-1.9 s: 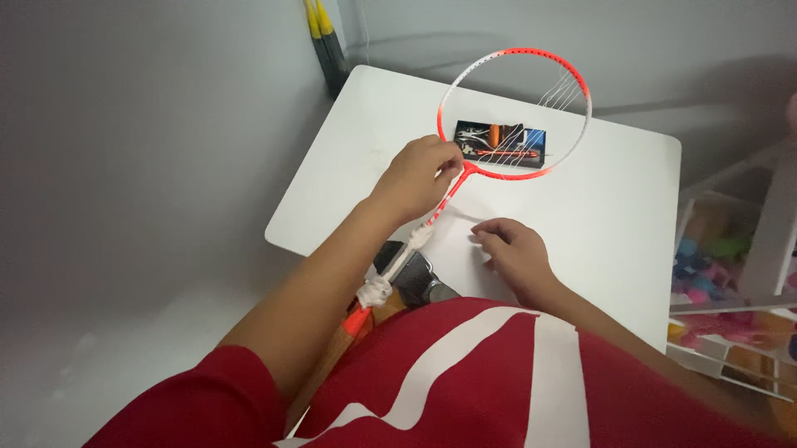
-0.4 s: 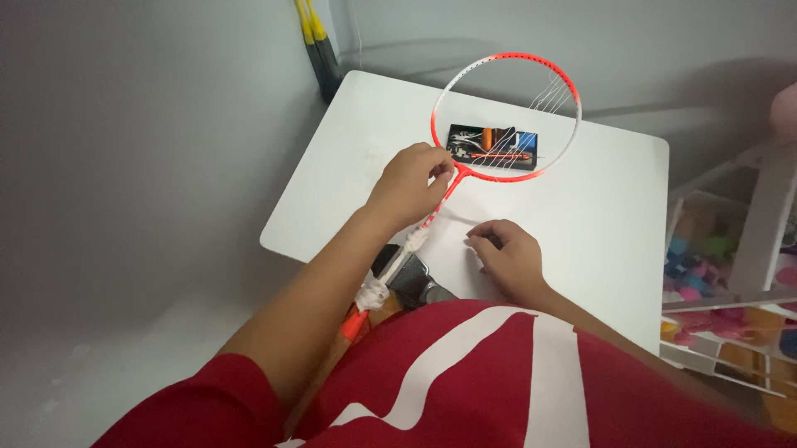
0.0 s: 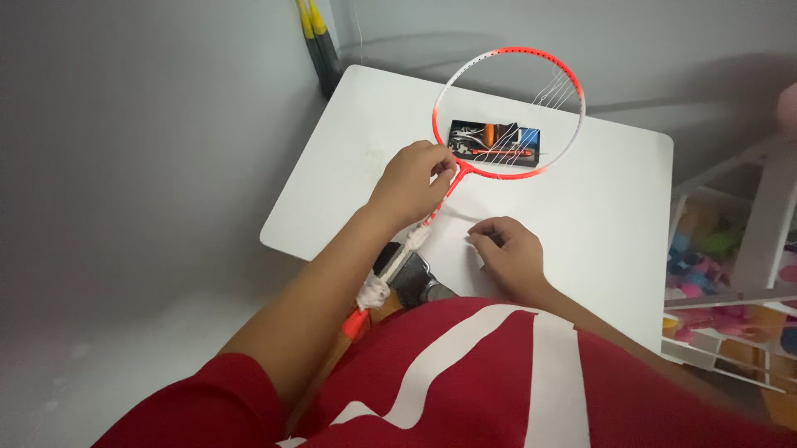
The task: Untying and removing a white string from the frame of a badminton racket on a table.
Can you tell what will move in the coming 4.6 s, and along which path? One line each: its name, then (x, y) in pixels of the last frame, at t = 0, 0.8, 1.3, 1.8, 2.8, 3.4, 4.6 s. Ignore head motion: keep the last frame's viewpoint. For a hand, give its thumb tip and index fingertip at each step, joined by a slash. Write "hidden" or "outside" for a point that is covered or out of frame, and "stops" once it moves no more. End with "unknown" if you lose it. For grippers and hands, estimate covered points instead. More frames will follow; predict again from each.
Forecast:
white racket string: (508, 133) (507, 134) (506, 134) (505, 133) (507, 133) (506, 133) (544, 102)
right hand: (473, 237)/(474, 234) (472, 239)/(473, 236) (471, 240)/(473, 237) (472, 240)/(472, 237) (473, 238)/(473, 235) (473, 238)/(471, 235) (477, 163)/(480, 167)

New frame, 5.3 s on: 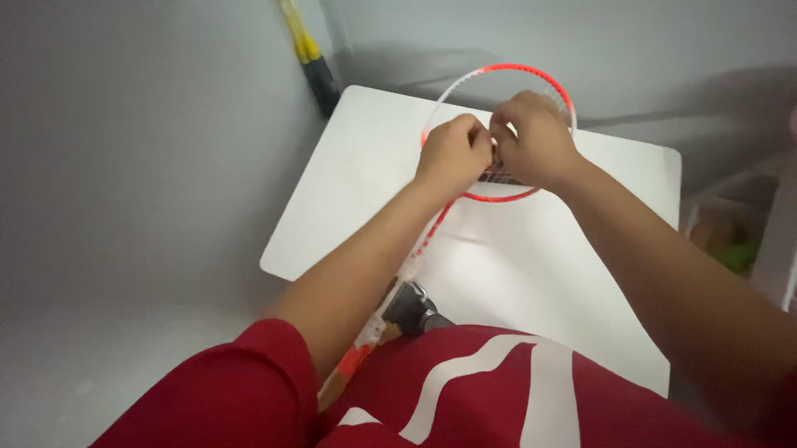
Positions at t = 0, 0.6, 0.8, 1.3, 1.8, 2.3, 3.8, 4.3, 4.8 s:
white racket string: (494, 152) (512, 152) (511, 157) (513, 159) (513, 158) (513, 161) (513, 156) (522, 156) (553, 127)
left hand: (485, 134)/(482, 140) (528, 97)/(532, 106) (532, 98)/(534, 109) (530, 94)/(529, 104) (531, 97)/(525, 103) (532, 95)/(528, 103) (550, 82)/(544, 93) (538, 84)/(543, 86) (543, 86)/(516, 77)
right hand: (502, 130)/(499, 132) (560, 118)/(574, 102) (554, 120)/(567, 103) (552, 121)/(565, 107) (552, 122)/(568, 107) (550, 124)/(566, 109) (559, 131)/(576, 116) stops

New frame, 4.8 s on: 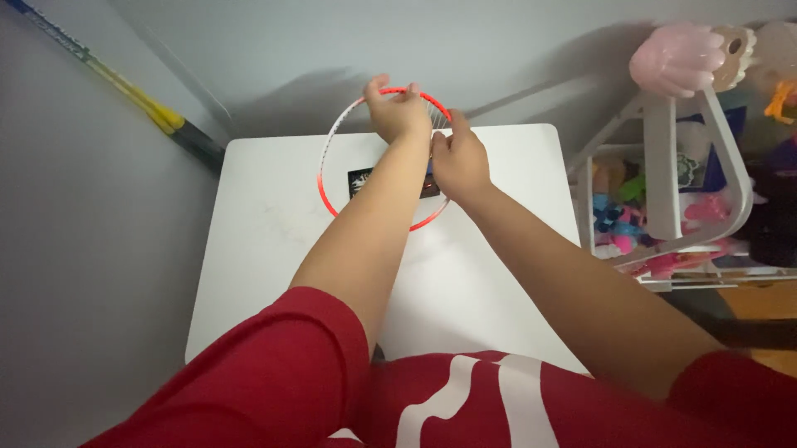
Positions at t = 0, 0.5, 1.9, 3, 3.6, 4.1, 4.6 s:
white racket string: (435, 124) (425, 157) (410, 164) stops
left hand: (411, 87)/(383, 83) (406, 86)/(409, 88) (413, 87)/(399, 76) (415, 100)/(417, 98) (416, 106)/(411, 104) (422, 94)/(420, 98) (420, 94)/(419, 97)
right hand: (437, 133)/(448, 109) (438, 139)/(452, 118) (435, 144)/(449, 125) (438, 146)/(453, 125) stops

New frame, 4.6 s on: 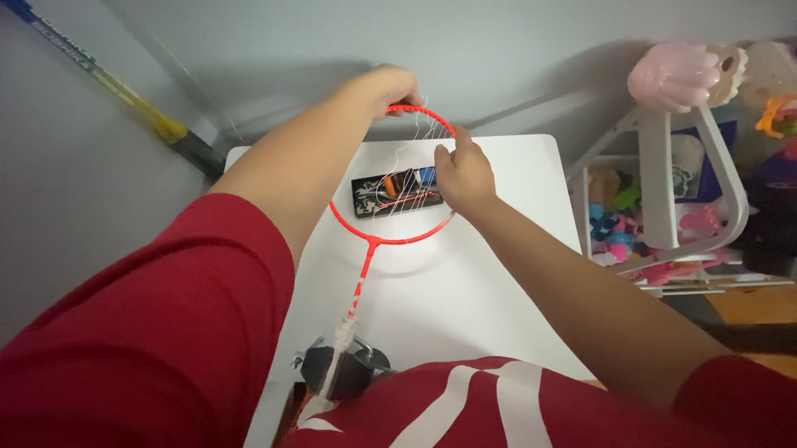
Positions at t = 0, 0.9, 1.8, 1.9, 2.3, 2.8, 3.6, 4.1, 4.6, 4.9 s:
left hand: (421, 98)/(419, 101) (405, 112)/(415, 105) (403, 101)/(393, 100) (398, 104)/(389, 104) (395, 123)/(387, 126) (392, 96)/(385, 97) (400, 107)/(394, 109) (401, 113)/(399, 115) stops
right hand: (442, 152)/(457, 133) (440, 147)/(457, 125) (439, 148)/(451, 126) (438, 148)/(450, 129) (438, 146)/(459, 125) (411, 129)/(414, 126) (406, 120)/(421, 138) (406, 132)/(422, 144) (407, 137)/(427, 154) (410, 132)/(424, 143)

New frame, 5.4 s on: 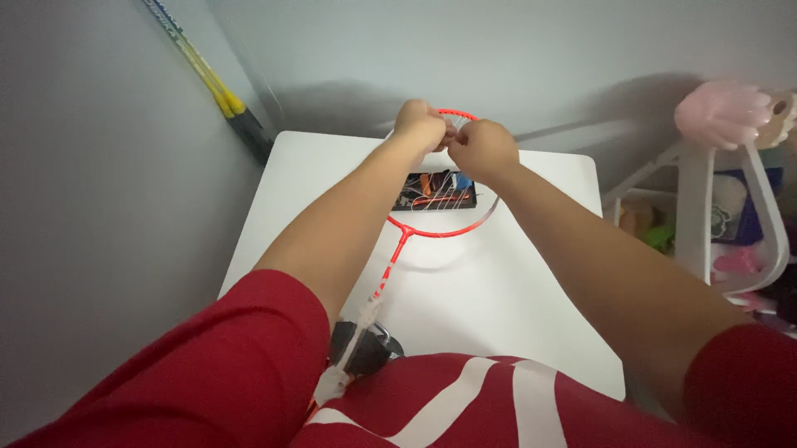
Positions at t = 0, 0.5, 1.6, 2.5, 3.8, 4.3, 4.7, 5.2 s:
white racket string: (446, 171) (452, 166) (463, 176) (453, 179) (443, 179) (445, 178) (430, 183) (444, 163)
left hand: (441, 120)/(442, 119) (452, 121)/(451, 125) (470, 129)/(469, 136) (451, 125)/(451, 133) (425, 140)/(424, 142) (414, 162)/(411, 164) (391, 208)/(388, 214) (375, 222)/(380, 225)
right hand: (452, 147)/(459, 149) (469, 119)/(467, 123) (462, 118)/(466, 126) (461, 105)/(467, 114) (437, 146)/(451, 163) (458, 116)/(461, 127) (443, 160)/(457, 136) (367, 221)/(374, 219)

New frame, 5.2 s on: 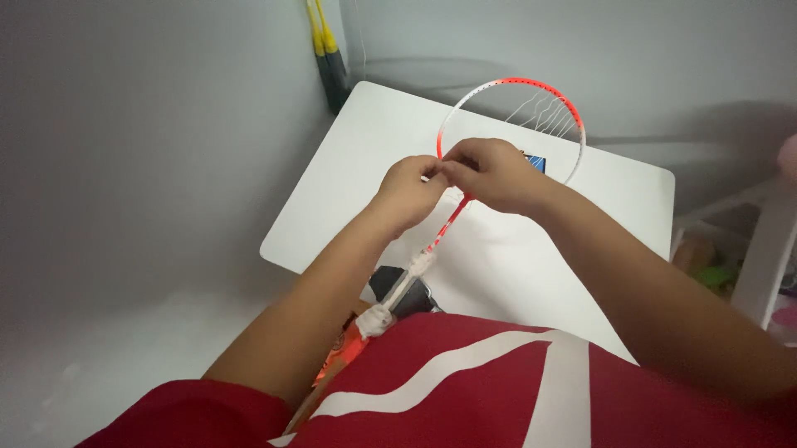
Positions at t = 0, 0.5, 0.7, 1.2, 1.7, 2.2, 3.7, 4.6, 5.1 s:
white racket string: (529, 131) (527, 132) (523, 135) (528, 131) (527, 129) (525, 130) (475, 168) (498, 147) (509, 141)
left hand: (451, 173)/(451, 180) (449, 177)/(448, 191) (446, 179)/(446, 189) (444, 185)/(441, 191) (446, 185)/(446, 190) (444, 188)/(444, 192) (407, 212)/(407, 222) (433, 185)/(436, 199) (438, 194)/(431, 202)
right hand: (447, 168)/(449, 171) (454, 175)/(456, 176) (454, 172)/(454, 176) (470, 162)/(474, 170) (469, 165)/(467, 171) (463, 165)/(463, 170) (489, 161)/(483, 152) (435, 239)/(414, 239) (439, 243)/(431, 243)

